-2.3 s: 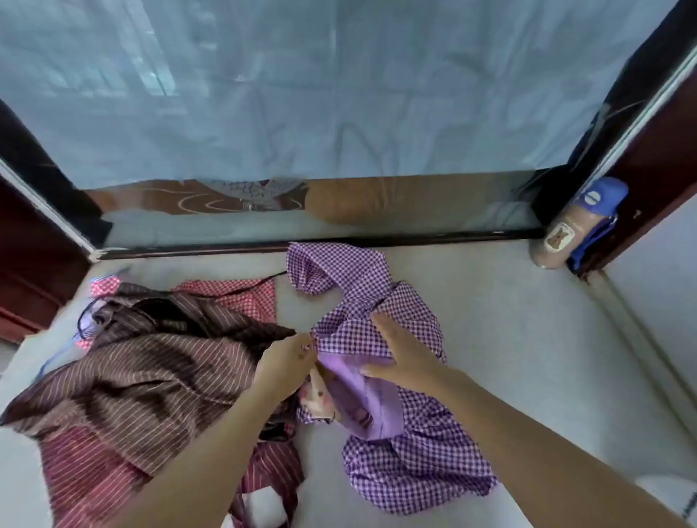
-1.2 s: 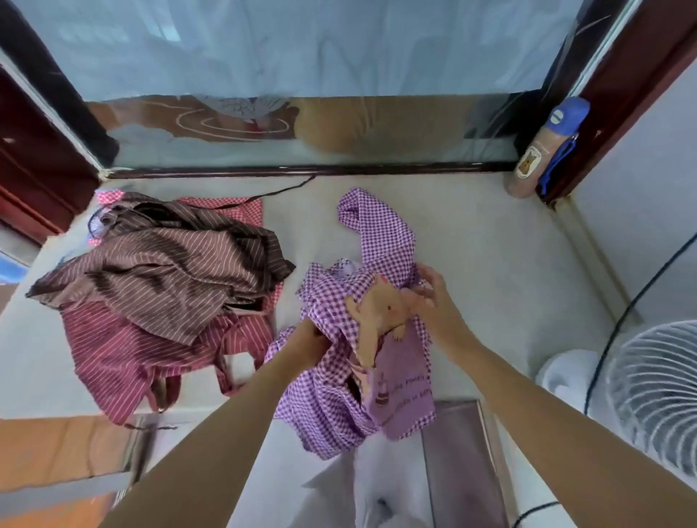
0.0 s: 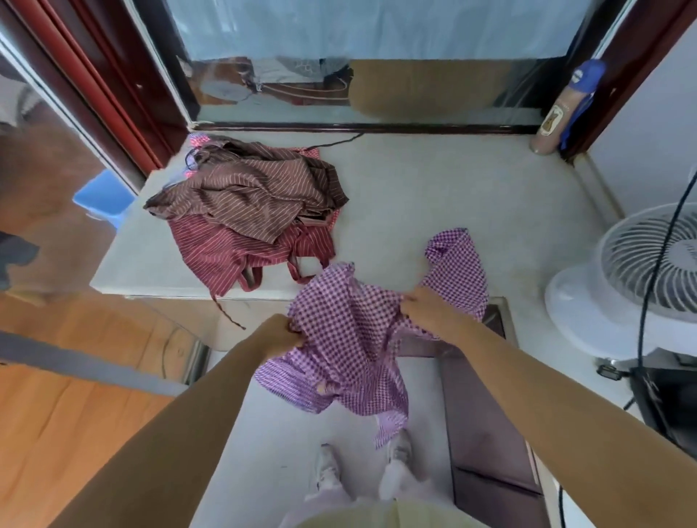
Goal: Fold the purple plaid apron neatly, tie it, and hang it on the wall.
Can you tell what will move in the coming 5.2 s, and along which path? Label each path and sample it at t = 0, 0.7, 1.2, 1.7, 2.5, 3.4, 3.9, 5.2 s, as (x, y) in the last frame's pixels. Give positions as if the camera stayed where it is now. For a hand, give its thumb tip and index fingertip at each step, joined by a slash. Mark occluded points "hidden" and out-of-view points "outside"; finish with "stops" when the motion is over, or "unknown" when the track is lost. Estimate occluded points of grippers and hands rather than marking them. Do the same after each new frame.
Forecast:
purple plaid apron: (357, 337) (331, 347) (337, 335) (347, 354) (356, 349) (365, 343) (367, 346) (381, 352)
left hand: (298, 342)/(297, 344) (269, 300)/(271, 275) (282, 278)/(290, 275) (292, 324)/(282, 333) (307, 291)/(304, 299) (304, 292)/(305, 284) (315, 289)/(312, 288) (312, 296)/(339, 296)
right hand: (401, 302)/(404, 315) (382, 296)/(384, 301) (391, 315)/(392, 323) (421, 359)/(419, 335) (399, 289)/(400, 297) (420, 278)/(417, 272) (408, 280)/(417, 290) (377, 280)/(363, 251)

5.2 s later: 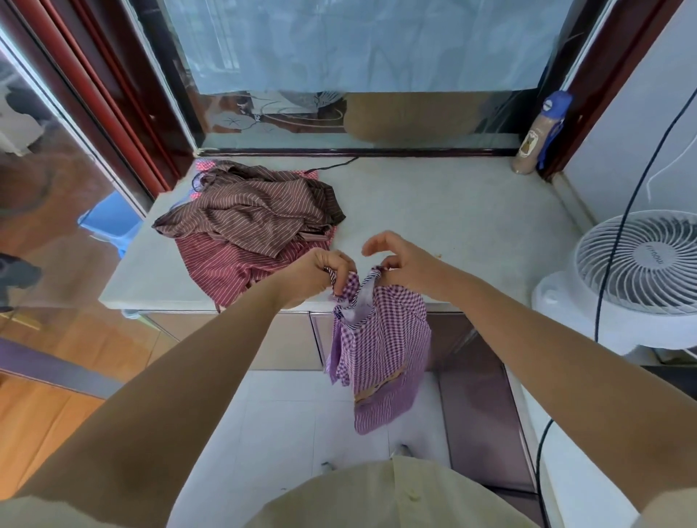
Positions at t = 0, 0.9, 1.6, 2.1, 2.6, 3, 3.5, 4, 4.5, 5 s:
purple plaid apron: (381, 346) (388, 348) (395, 342) (401, 343) (401, 346) (402, 341) (383, 344) (363, 341) (350, 355) (339, 351)
left hand: (317, 297)/(343, 293) (364, 313)/(364, 281) (353, 279)/(349, 293) (287, 334)/(279, 335) (334, 288)/(335, 296) (286, 296)/(274, 290) (367, 283)/(375, 282) (327, 282)/(341, 287) (319, 304)/(333, 301) (306, 289)/(307, 304)
right hand: (376, 282)/(362, 256) (387, 276)/(377, 281) (401, 278)/(393, 280) (411, 280)/(404, 284) (398, 289)/(397, 296) (409, 282)/(405, 283) (399, 343)/(391, 313) (391, 306)/(401, 317) (374, 328)/(372, 330) (386, 316)/(394, 330)

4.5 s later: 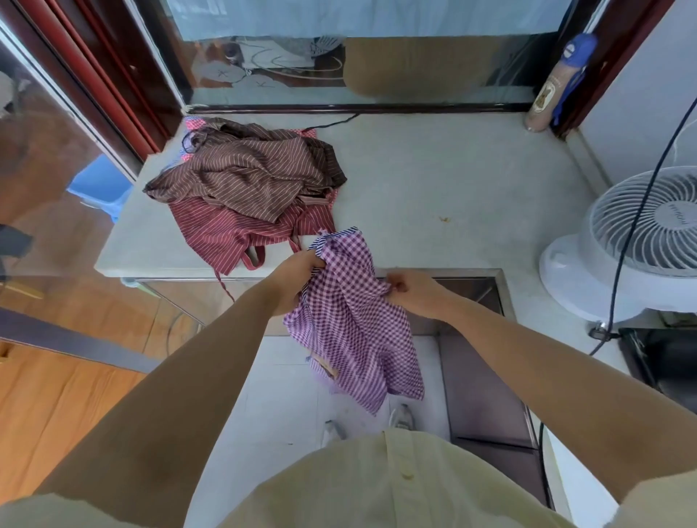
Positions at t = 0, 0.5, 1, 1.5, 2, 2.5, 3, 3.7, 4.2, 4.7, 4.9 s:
purple plaid apron: (354, 321) (343, 317) (359, 302) (364, 299) (375, 240) (398, 196) (330, 164) (338, 179) (347, 183) (342, 175) (348, 167)
left hand: (322, 270)/(337, 267) (308, 254)/(310, 270) (296, 249)/(300, 259) (370, 260)/(361, 253) (384, 173)/(382, 178) (324, 162)/(319, 160) (264, 110)/(257, 85) (333, 185)/(330, 156) (335, 185)/(331, 156) (319, 176)/(304, 152) (340, 164)/(335, 138)
right hand: (378, 294)/(376, 295) (390, 282)/(399, 296) (397, 266)/(396, 275) (369, 228)/(369, 235) (406, 253)/(401, 255) (415, 135)/(421, 144) (339, 114)/(344, 119) (384, 207)/(427, 195) (422, 201)/(420, 205) (406, 154)/(411, 159) (404, 156)/(409, 164)

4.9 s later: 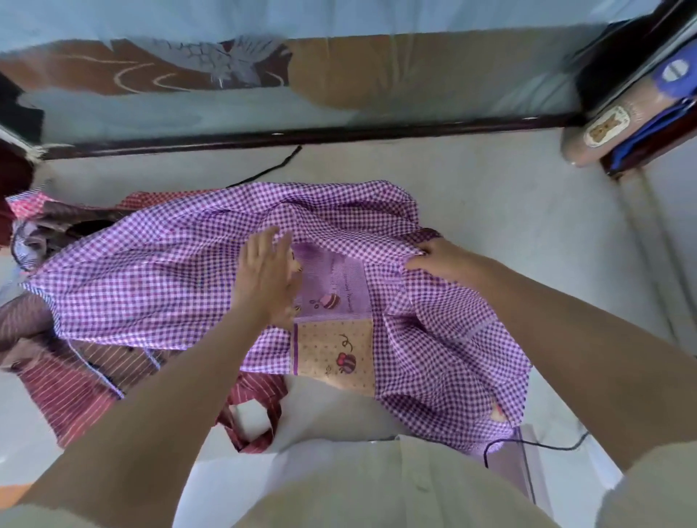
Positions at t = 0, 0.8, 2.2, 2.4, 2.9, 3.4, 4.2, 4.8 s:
purple plaid apron: (310, 283) (268, 279) (256, 301) (255, 295) (264, 312) (279, 293) (325, 292) (309, 296)
left hand: (298, 277)/(286, 233) (319, 371)/(351, 324) (289, 366)/(303, 339) (285, 357)/(299, 337) (295, 378)/(311, 338) (313, 343)/(310, 338) (358, 284)/(350, 252) (291, 282)/(280, 282)
right hand: (397, 266)/(403, 260) (407, 377)/(414, 374) (395, 450)/(388, 454) (405, 456)/(414, 448) (445, 379)/(450, 374) (474, 265)/(477, 259) (498, 288)/(545, 255) (457, 240)/(471, 270)

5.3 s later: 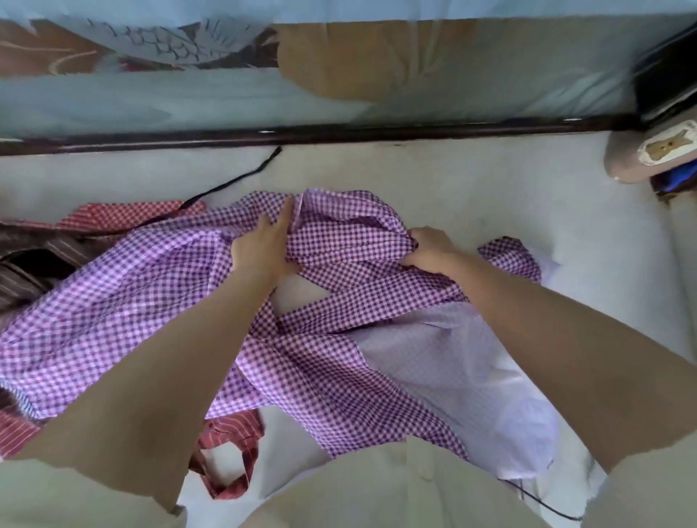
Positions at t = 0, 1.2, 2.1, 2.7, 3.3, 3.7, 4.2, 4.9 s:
purple plaid apron: (289, 321) (300, 311) (313, 294) (306, 286) (322, 298) (312, 318) (333, 299) (337, 279)
left hand: (295, 263)/(286, 205) (296, 297)/(283, 271) (346, 277)/(351, 268) (354, 292)/(348, 286) (317, 244)/(327, 231) (334, 318)/(339, 313) (354, 252)/(363, 234) (303, 227)/(297, 192)
right hand: (397, 265)/(405, 250) (490, 323)/(516, 314) (461, 230)/(443, 203) (449, 238)/(439, 217) (500, 224)/(514, 221) (513, 376)/(534, 363) (548, 294)/(535, 260) (541, 215)/(558, 203)

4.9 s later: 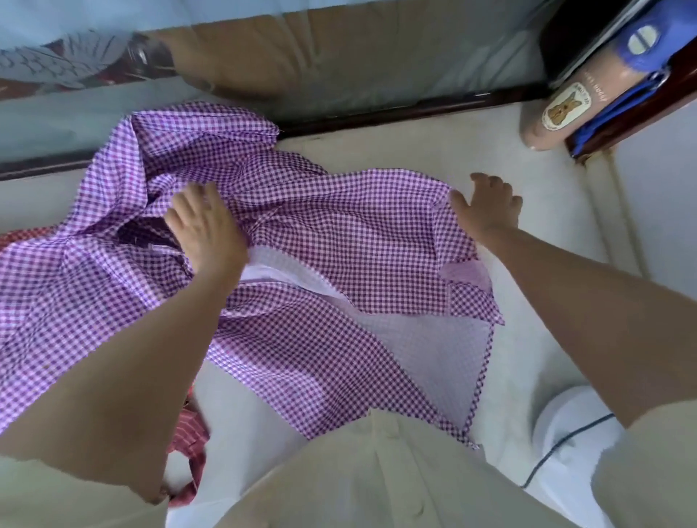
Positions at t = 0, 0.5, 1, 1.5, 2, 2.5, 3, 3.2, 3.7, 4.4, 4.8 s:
purple plaid apron: (261, 278) (276, 280) (266, 287) (273, 280) (275, 271) (295, 264) (277, 272) (259, 280) (212, 300) (232, 278) (267, 227)
left hand: (220, 230)/(207, 196) (305, 275)/(306, 233) (259, 293)/(244, 252) (313, 286)/(304, 237) (310, 277)/(297, 241) (289, 190)/(288, 174) (334, 285)/(324, 288) (299, 310)/(273, 329) (235, 349)/(225, 351) (223, 258)/(245, 285) (226, 186)/(262, 206)
right hand: (455, 191)/(474, 178) (477, 239)/(486, 252) (457, 187)/(462, 187) (407, 249)/(434, 262) (488, 173)/(485, 180) (482, 181)/(501, 169) (402, 296)/(404, 300) (383, 339)/(390, 348) (324, 435)/(344, 389) (460, 284)/(454, 274) (453, 168)/(446, 170)

